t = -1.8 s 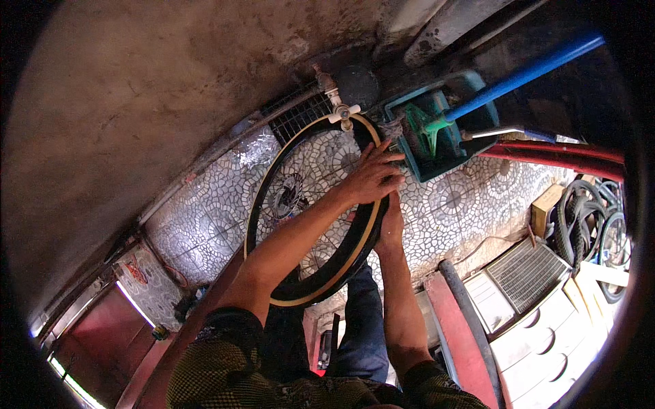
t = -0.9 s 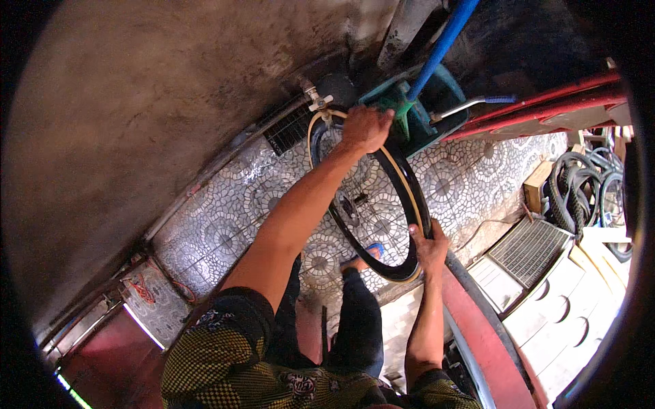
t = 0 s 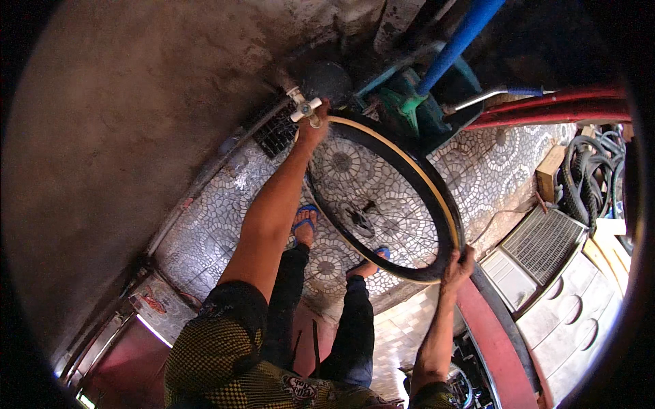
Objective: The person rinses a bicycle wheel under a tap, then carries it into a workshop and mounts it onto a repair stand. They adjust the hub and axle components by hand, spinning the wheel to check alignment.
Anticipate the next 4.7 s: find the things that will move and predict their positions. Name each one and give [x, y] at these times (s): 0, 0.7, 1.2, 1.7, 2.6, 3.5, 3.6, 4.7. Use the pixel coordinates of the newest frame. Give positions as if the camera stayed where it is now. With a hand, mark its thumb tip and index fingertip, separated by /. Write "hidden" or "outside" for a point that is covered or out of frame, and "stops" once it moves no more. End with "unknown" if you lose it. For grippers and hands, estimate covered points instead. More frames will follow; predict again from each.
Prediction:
black bicycle wheel with tan sidewall: [376, 201] [401, 201] [401, 209] [387, 199] [390, 233] [362, 240] [362, 240] [350, 229]
left hand: [323, 105]/[322, 104] [334, 131]/[342, 128] [330, 126]/[340, 136] [301, 118]/[311, 125] [317, 150]/[320, 151] [323, 180]/[324, 165] [328, 180]/[327, 166] [279, 239]/[278, 216]
right hand: [455, 248]/[462, 244] [422, 226]/[445, 190] [442, 245]/[468, 243] [432, 262]/[453, 231] [365, 280]/[368, 250] [337, 337]/[338, 297] [337, 339]/[337, 299] [281, 289]/[302, 248]

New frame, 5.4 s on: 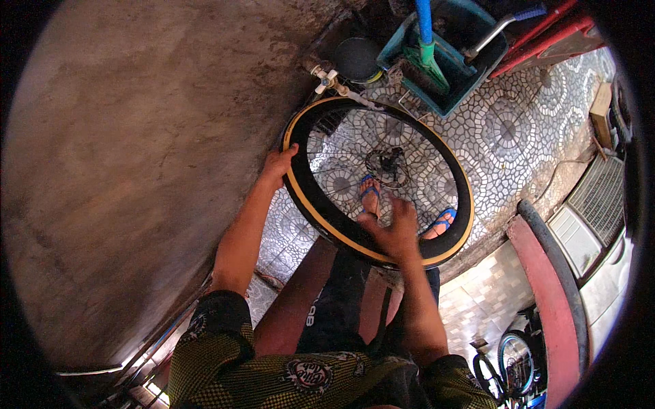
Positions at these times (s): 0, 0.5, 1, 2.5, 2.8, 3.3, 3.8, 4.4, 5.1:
black bicycle wheel with tan sidewall: [380, 176] [393, 184] [402, 186] [409, 191] [405, 189] [390, 175] [385, 171] [377, 167] [390, 176]
left hand: [296, 145]/[295, 148] [311, 132]/[306, 135] [355, 119]/[346, 106] [373, 107]/[357, 102] [359, 109]/[351, 99] [309, 170]/[316, 175] [310, 179]/[325, 182] [312, 181]/[323, 185] [315, 190]/[322, 190]
right hand: [357, 223]/[382, 195] [419, 231]/[439, 210] [417, 231]/[433, 218] [421, 240]/[433, 225] [419, 233]/[427, 220] [388, 223]/[396, 204] [314, 123]/[313, 116] [313, 123]/[307, 121] [372, 105]/[372, 94]

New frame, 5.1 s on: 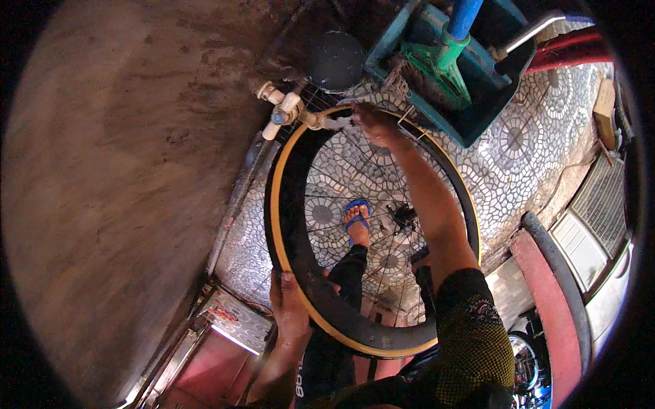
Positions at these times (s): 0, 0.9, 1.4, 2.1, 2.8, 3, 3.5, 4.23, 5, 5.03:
black bicycle wheel with tan sidewall: [381, 225] [373, 227] [372, 231] [373, 238] [377, 228] [396, 265] [367, 263] [219, 252] [215, 240] [226, 234]
left hand: [285, 274]/[294, 263] [276, 276]/[293, 270] [258, 261]/[281, 251] [253, 232]/[282, 223] [226, 191]/[251, 190] [240, 201]/[261, 196] [267, 290]/[277, 272] [192, 298]/[177, 287] [204, 282]/[186, 268] [208, 287]/[188, 271]
right hand: [345, 125]/[342, 110] [370, 131]/[367, 115] [259, 238]/[247, 217] [331, 346]/[311, 318] [476, 286]/[473, 262] [463, 330]/[463, 310] [425, 308]/[424, 282] [339, 93]/[334, 88] [257, 178]/[267, 172] [281, 168]/[290, 163]

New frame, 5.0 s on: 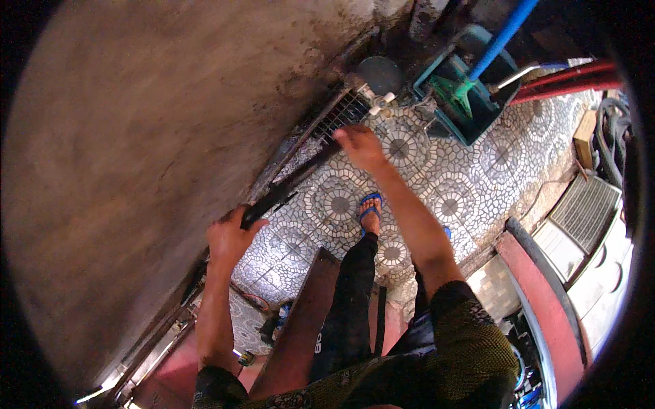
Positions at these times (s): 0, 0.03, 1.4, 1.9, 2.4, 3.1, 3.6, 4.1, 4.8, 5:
black bicycle wheel with tan sidewall: [287, 188] [298, 184] [461, 203] [455, 200] [449, 210] [447, 202] [468, 189] [432, 213] [277, 213] [276, 217]
left hand: [269, 223]/[249, 211] [272, 228]/[252, 213] [388, 129]/[375, 126] [389, 118]/[377, 124] [383, 170]/[378, 152] [355, 146]/[351, 143] [415, 179]/[422, 125] [395, 181]/[380, 181] [257, 257]/[237, 221] [293, 238]/[289, 200]
right hand: [332, 145]/[337, 143] [348, 142]/[353, 142] [471, 289]/[473, 259] [466, 292]/[466, 261] [461, 295]/[459, 272] [487, 281]/[494, 252] [504, 255]/[506, 225] [441, 289]/[446, 259] [393, 198]/[397, 165] [399, 149]/[404, 133]

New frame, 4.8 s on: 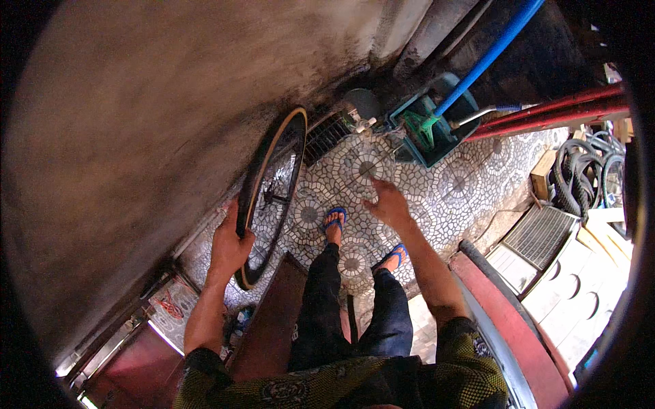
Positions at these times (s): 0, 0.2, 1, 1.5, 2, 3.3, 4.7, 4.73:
black bicycle wheel with tan sidewall: [272, 196] [269, 200] [305, 209] [308, 206] [308, 206] [315, 208] stops
left hand: [248, 232]/[236, 197] [281, 221]/[284, 187] [230, 265]/[246, 257] [269, 265]/[282, 254] [310, 258]/[318, 247] [297, 270]/[301, 264] [288, 278]/[295, 272] [288, 277]/[295, 271]
right hand: [365, 202]/[371, 176] [373, 166]/[379, 154] [359, 146]/[358, 145] [361, 148]/[362, 144] [360, 150]/[362, 148] [369, 151]/[369, 148] [358, 142]/[359, 139] [359, 142]/[360, 139]

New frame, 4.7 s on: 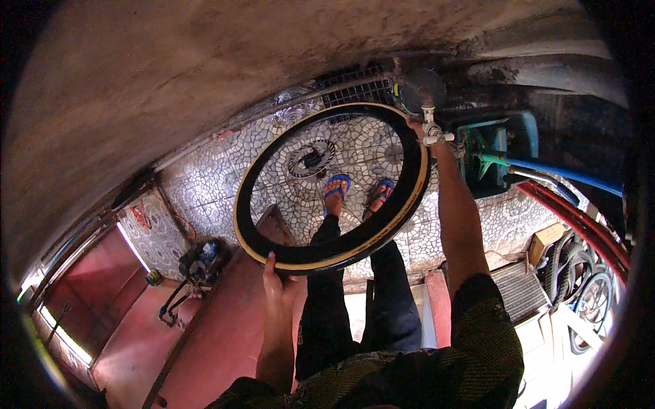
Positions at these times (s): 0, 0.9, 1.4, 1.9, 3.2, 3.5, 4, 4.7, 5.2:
black bicycle wheel with tan sidewall: [327, 181] [332, 182] [315, 172] [326, 181] [384, 239] [445, 257] [443, 275] [434, 286] [428, 295]
white cross-shaped tap handle: [437, 138] [437, 138] [437, 138] [437, 138] [437, 138] [437, 138] [437, 138] [434, 129] [418, 105]
left hand: [270, 257]/[280, 251] [259, 246]/[268, 242] [297, 253]/[302, 240] [260, 248]/[267, 243] [361, 262]/[345, 247] [344, 169]/[370, 193] [398, 100]/[407, 112] [421, 99]/[398, 117] [422, 85]/[412, 89]
right hand: [403, 125]/[404, 120] [416, 131]/[418, 133] [405, 132]/[409, 129] [418, 119]/[418, 116] [387, 321]/[393, 272] [436, 322]/[450, 294] [432, 330]/[445, 308] [404, 308]/[426, 290] [398, 311]/[422, 305]

